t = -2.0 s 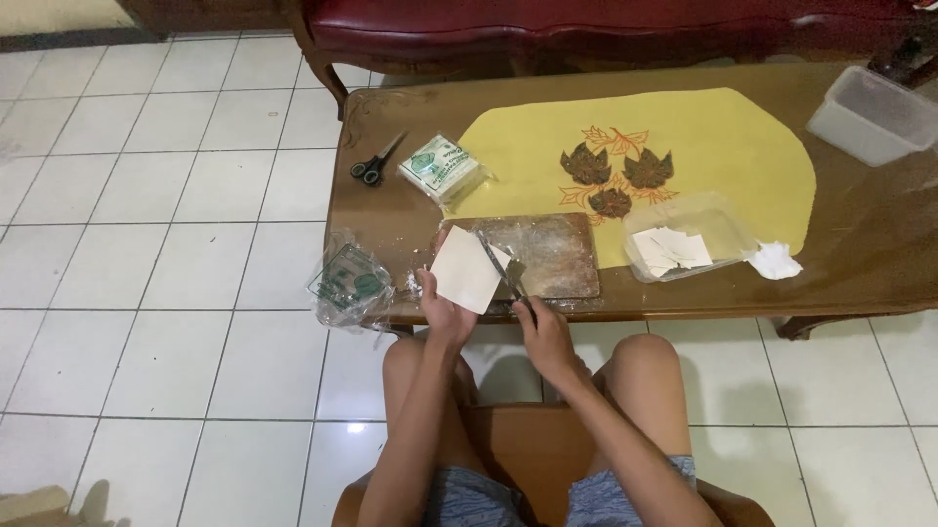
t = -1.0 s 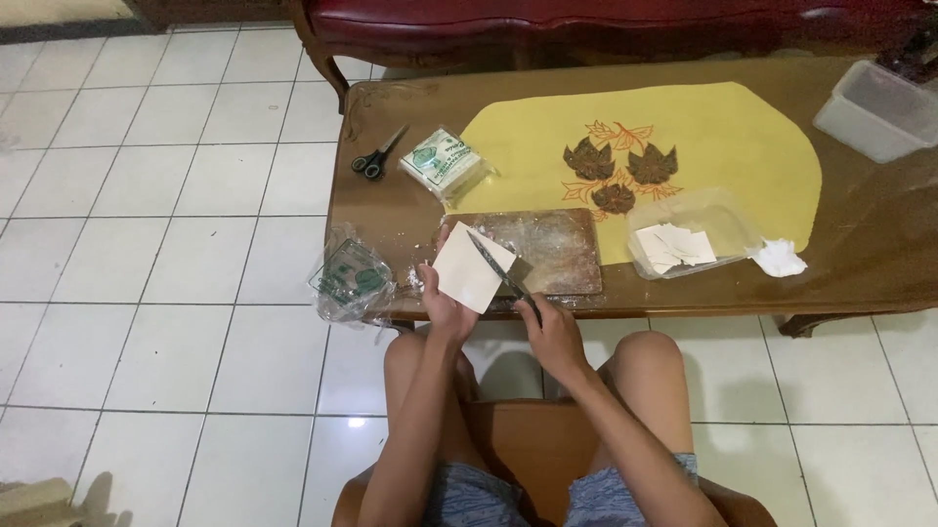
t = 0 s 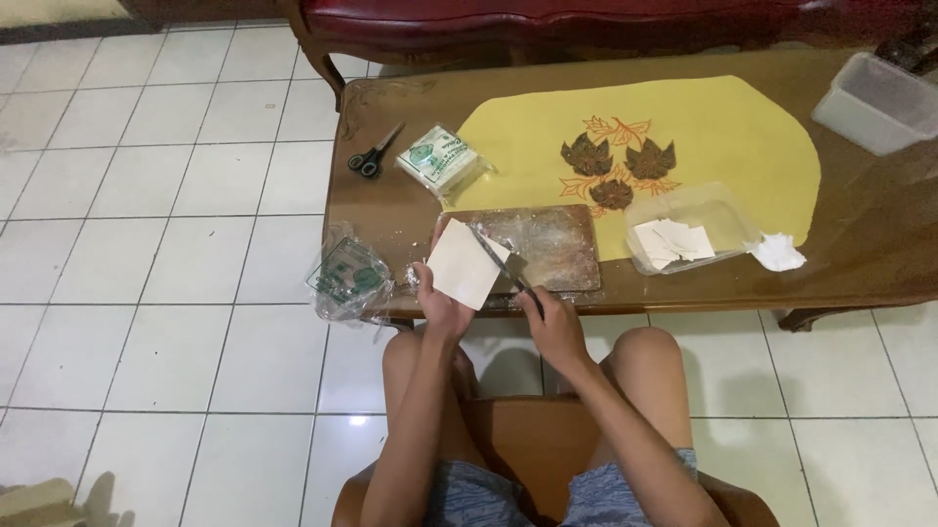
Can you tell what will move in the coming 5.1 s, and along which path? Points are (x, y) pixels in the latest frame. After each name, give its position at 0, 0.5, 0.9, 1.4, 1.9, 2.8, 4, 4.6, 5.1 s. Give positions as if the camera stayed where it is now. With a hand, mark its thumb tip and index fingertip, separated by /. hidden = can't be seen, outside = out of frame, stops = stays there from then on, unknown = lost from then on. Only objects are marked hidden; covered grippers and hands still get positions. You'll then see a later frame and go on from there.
black-handled knife: (510, 274) (500, 280) (506, 275) (514, 270) (517, 267) (508, 272) (518, 272) (505, 275) (530, 266)
left hand: (403, 246)/(447, 224) (404, 246)/(447, 223) (407, 249)/(450, 224) (424, 255)/(459, 242) (425, 256)/(458, 241) (417, 246)/(457, 225) (416, 250)/(457, 226) (422, 258)/(460, 238) (420, 258)/(457, 242)

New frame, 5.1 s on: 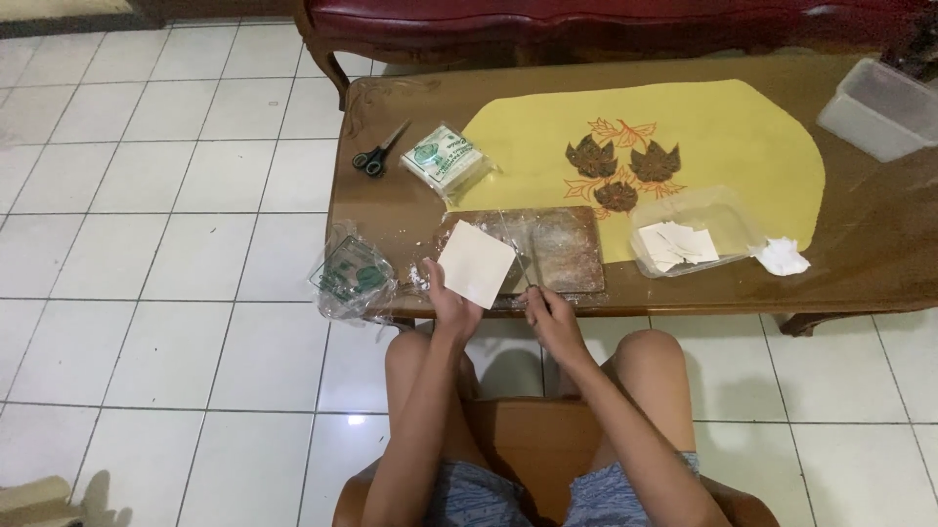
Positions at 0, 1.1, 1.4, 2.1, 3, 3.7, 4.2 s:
stack of square dumpling wrappers: (476, 263) (504, 270) (482, 256) (469, 252) (464, 252) stops
black-handled knife: (533, 266) (552, 239) (546, 261) (497, 287) (510, 274) (508, 276) (516, 272)
left hand: (424, 257)/(461, 242) (494, 265)/(502, 268) (468, 247)/(489, 247) (436, 246)/(475, 242) (429, 251)/(465, 243) (429, 251)/(461, 240) (426, 254)/(457, 240)
right hand: (535, 288)/(519, 302) (537, 279)/(542, 268) (553, 277)/(541, 280) (514, 299)/(522, 319) (527, 294)/(525, 308) stops

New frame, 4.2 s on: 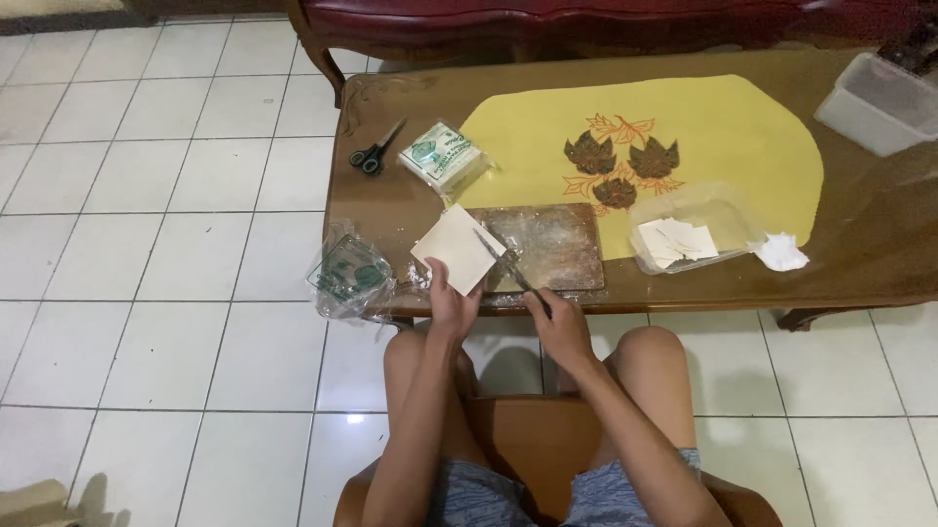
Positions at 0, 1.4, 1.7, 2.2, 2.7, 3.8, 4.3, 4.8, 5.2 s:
left hand: (423, 252)/(455, 238) (428, 249)/(457, 237) (431, 249)/(462, 241) (433, 252)/(462, 242) (420, 254)/(448, 239) (423, 250)/(452, 239) (443, 253)/(457, 243) (436, 243)/(453, 228) (441, 245)/(455, 228)

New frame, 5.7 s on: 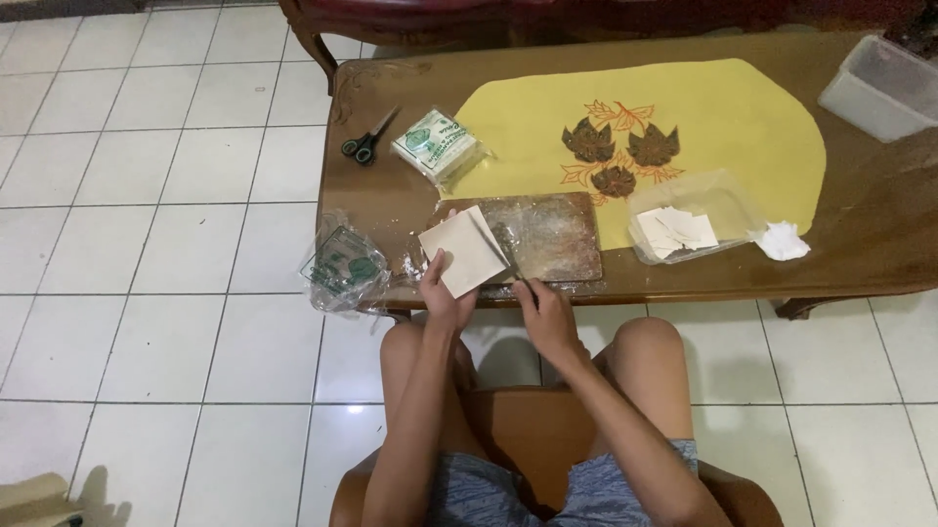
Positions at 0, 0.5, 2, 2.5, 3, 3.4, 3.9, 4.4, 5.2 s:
black-handled knife: (507, 259) (516, 260) (482, 288) (476, 290) (482, 284) stops
left hand: (437, 237)/(450, 221) (439, 241)/(453, 228) (410, 229)/(440, 210) (402, 236)/(444, 215) (419, 239)/(453, 225) stops
right hand: (518, 279)/(514, 297) (525, 280)/(516, 300) (500, 304)/(499, 320) (502, 312)/(494, 317) (503, 305)/(500, 322) (506, 306)/(505, 321) (501, 311)/(498, 326) (497, 307)/(495, 327) (501, 305)/(501, 316)

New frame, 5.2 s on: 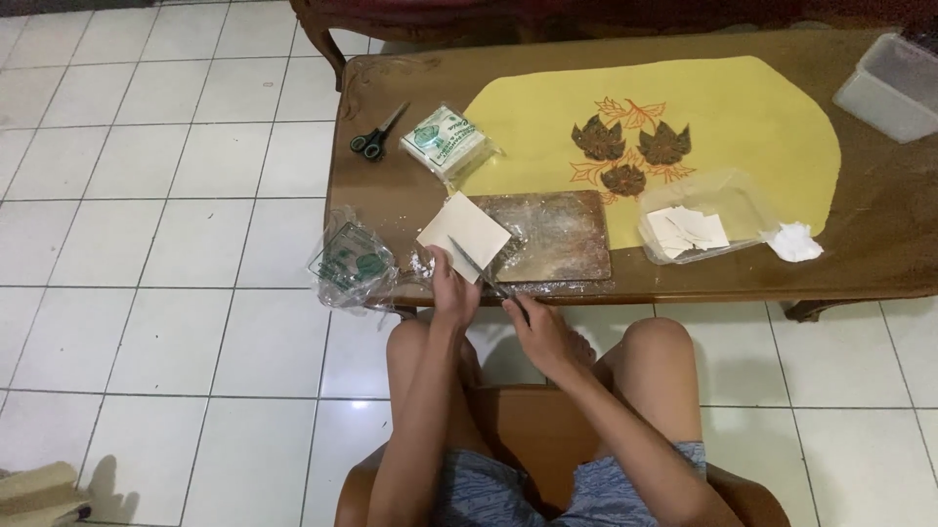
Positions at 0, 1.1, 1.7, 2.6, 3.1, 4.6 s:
black-handled knife: (490, 280) (503, 268) (503, 269) (511, 264) (510, 265) (558, 239)
right hand: (508, 302)/(507, 313) (514, 290)/(519, 296) (519, 292)/(518, 299) (530, 284)/(526, 300) (526, 288)/(526, 301) (557, 265)/(546, 287)

